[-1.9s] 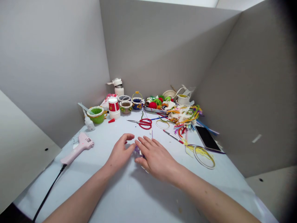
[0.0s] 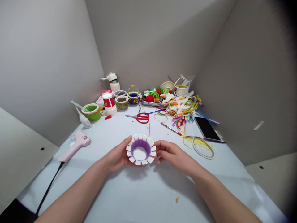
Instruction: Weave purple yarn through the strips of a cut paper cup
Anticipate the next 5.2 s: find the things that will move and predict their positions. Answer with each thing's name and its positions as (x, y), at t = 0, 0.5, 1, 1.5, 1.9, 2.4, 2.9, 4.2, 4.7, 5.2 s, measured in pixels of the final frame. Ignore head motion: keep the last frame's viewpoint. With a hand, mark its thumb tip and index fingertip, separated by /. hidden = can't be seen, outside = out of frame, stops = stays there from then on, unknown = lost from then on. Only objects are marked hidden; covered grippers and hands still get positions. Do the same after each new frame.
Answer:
cut paper cup with purple weaving: (141, 150) (144, 165) (142, 152) (141, 150) (146, 158) (152, 148) (149, 151) (149, 147) (153, 149) (152, 150)
purple yarn strand: (149, 129) (151, 141) (163, 146) (169, 143) (164, 140) stops
left hand: (133, 136)/(144, 143) (137, 148)/(148, 156) (135, 144)/(145, 148) (134, 141)/(143, 144) (138, 143)/(148, 148) (147, 139)/(153, 140) (149, 141)/(150, 139) (149, 134)/(153, 130) (158, 154)/(156, 137) (157, 159)/(152, 136)
right hand: (159, 152)/(151, 148) (155, 156)/(148, 155) (167, 147)/(166, 154) (175, 145)/(172, 145) (154, 157)/(146, 143) (163, 145)/(158, 141) (159, 143)/(155, 144) (164, 141)/(160, 141) (156, 149)/(149, 136) (157, 155)/(153, 136)

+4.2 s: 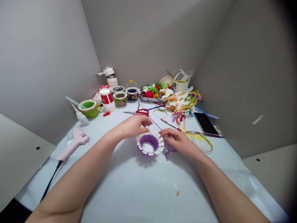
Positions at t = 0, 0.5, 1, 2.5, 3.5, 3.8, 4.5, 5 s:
cut paper cup with purple weaving: (150, 144) (153, 145) (153, 146) (153, 146) (154, 147) stops
purple yarn strand: (168, 150) (168, 150) (168, 150) (158, 128) (162, 132) (163, 132) (162, 131) (164, 133)
left hand: (149, 130)/(153, 126) (159, 150)/(156, 133) (158, 155)/(152, 132) (152, 134)/(153, 137) (155, 135)/(154, 138) (154, 135)/(153, 138) (154, 136)/(153, 137) (161, 136)/(160, 137)
right hand: (164, 137)/(161, 137) (157, 145)/(149, 132) (158, 151)/(153, 132) (159, 136)/(158, 139) (166, 135)/(164, 138) (165, 141)/(163, 145) (166, 139)/(163, 142) (167, 137)/(167, 141)

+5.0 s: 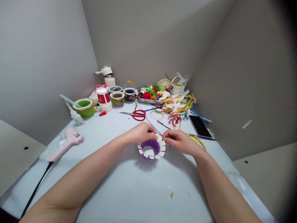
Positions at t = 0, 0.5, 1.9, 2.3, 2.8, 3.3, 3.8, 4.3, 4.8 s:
cut paper cup with purple weaving: (151, 147) (152, 148) (155, 148) (155, 148) (155, 148) (154, 149) (155, 150) stops
purple yarn strand: (161, 134) (161, 135) (161, 134) (162, 136) (163, 136) (161, 134) (161, 134) (165, 137) (166, 138)
left hand: (158, 138)/(156, 138) (157, 137)/(155, 139) (153, 137)/(154, 135) (158, 137)/(156, 139) (158, 137)/(155, 139) (150, 138)/(150, 138) (158, 139)/(156, 139) stops
right hand: (163, 139)/(163, 143) (163, 138)/(164, 142) (164, 140)/(163, 144) (166, 140)/(165, 143) (167, 141)/(166, 143) (164, 145)/(162, 148) (162, 144)/(160, 147) (167, 140)/(167, 144) (169, 142)/(168, 145)

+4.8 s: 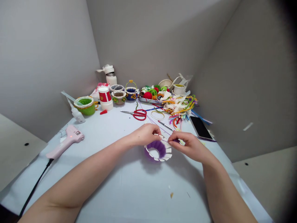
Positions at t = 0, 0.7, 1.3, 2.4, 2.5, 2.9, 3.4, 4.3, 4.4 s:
purple yarn strand: (167, 138) (163, 133) (165, 136) (164, 134) (163, 134) (164, 135) (167, 136) (169, 140) (170, 140)
right hand: (171, 142)/(170, 145) (164, 142)/(163, 145) (169, 140)/(167, 142) (166, 145)/(166, 149) (165, 145)/(165, 149) (168, 142)/(164, 144) (171, 140)/(168, 142) (173, 142)/(172, 144) (174, 142)/(172, 144)

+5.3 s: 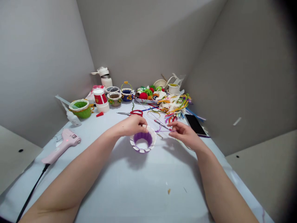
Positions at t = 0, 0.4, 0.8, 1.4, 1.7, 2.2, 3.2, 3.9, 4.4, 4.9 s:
cut paper cup with purple weaving: (143, 139) (131, 135) (137, 141) stops
purple yarn strand: (161, 129) (161, 124) (160, 124) (149, 122) (151, 123) (151, 124) (149, 125) (153, 127) (160, 121) (163, 123)
left hand: (147, 131)/(146, 131) (138, 127)/(136, 128) (149, 130)/(149, 128) (154, 119)/(152, 123) (153, 119)/(152, 123) (149, 121)/(148, 125) (145, 118)/(144, 123) (155, 123)/(155, 122) (152, 126)/(153, 131) (151, 125)/(152, 127)
right hand: (169, 133)/(168, 127) (180, 121)/(179, 122) (173, 115)/(173, 118) (151, 124)/(152, 122) (154, 122)/(153, 124) (156, 122)/(156, 123) (157, 122)/(157, 126) (155, 123)/(154, 125) (170, 112)/(169, 117) (179, 107)/(177, 112)

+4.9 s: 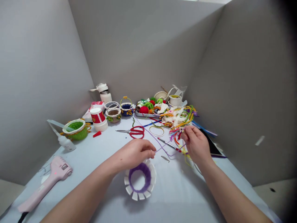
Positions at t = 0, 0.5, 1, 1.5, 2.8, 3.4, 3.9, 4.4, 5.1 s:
cut paper cup with purple weaving: (140, 180) (139, 173) (140, 172) (148, 170) (151, 168) (152, 172) (152, 169) (152, 171) (155, 174)
purple yarn strand: (168, 147) (164, 152) (154, 144) (155, 150) (163, 150) (162, 151) (162, 151) (159, 151) (162, 152)
left hand: (154, 152)/(156, 152) (145, 153)/(145, 153) (141, 161)/(144, 160) (147, 154)/(147, 156) (147, 151)/(149, 153) (153, 151)/(153, 152) (153, 153)/(153, 153) (154, 154)/(154, 153) (151, 158)/(153, 154)
right hand: (185, 127)/(183, 132) (169, 144)/(160, 140) (153, 157)/(151, 161) (157, 152)/(156, 158) (162, 153)/(167, 157) (161, 150)/(166, 157) (162, 148)/(168, 155) (160, 150)/(163, 156) (164, 161)/(169, 167)

